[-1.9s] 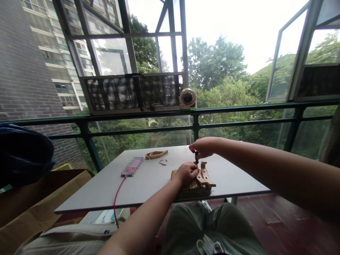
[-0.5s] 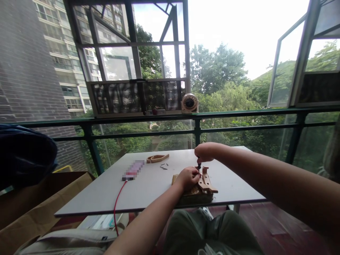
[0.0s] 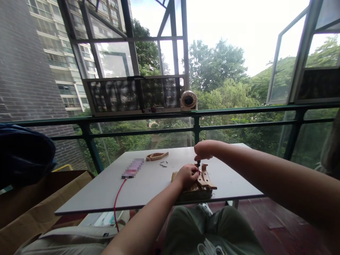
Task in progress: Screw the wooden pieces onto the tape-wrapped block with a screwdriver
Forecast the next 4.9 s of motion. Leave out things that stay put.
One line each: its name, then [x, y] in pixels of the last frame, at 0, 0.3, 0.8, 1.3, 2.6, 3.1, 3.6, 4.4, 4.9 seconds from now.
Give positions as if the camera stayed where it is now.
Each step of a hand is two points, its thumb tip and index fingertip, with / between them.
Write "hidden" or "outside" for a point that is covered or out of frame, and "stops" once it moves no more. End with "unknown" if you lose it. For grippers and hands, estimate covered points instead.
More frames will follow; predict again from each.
right hand: [196, 162]/[207, 160] [196, 161]/[203, 159] [204, 156]/[197, 157] [203, 158]/[201, 157] unknown

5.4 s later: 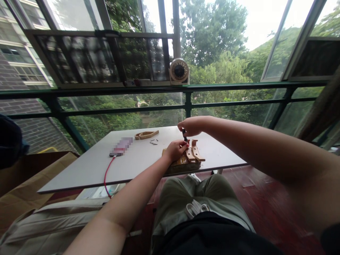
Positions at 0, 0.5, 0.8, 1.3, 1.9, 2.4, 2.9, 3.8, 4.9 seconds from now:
right hand: [185, 135]/[183, 132] [186, 135]/[189, 132] [179, 133]/[187, 131] [183, 137]/[182, 133] [188, 136]/[196, 136] [182, 136]/[195, 136] [183, 136]/[195, 136] [187, 138]/[185, 133] [193, 135]/[187, 137]

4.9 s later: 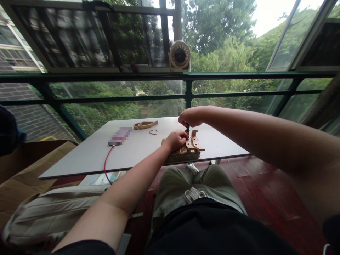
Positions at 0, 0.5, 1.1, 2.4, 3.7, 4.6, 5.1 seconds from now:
right hand: [193, 124]/[187, 127] [189, 130]/[193, 128] [192, 134]/[186, 131] [189, 132]/[188, 127] [185, 128]/[199, 131] unknown

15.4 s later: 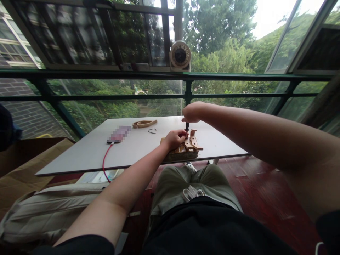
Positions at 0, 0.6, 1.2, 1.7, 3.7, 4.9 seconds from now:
right hand: [182, 122]/[188, 120] [181, 124]/[185, 120] [198, 123]/[197, 123] [180, 123]/[193, 125] [181, 125]/[190, 126] unknown

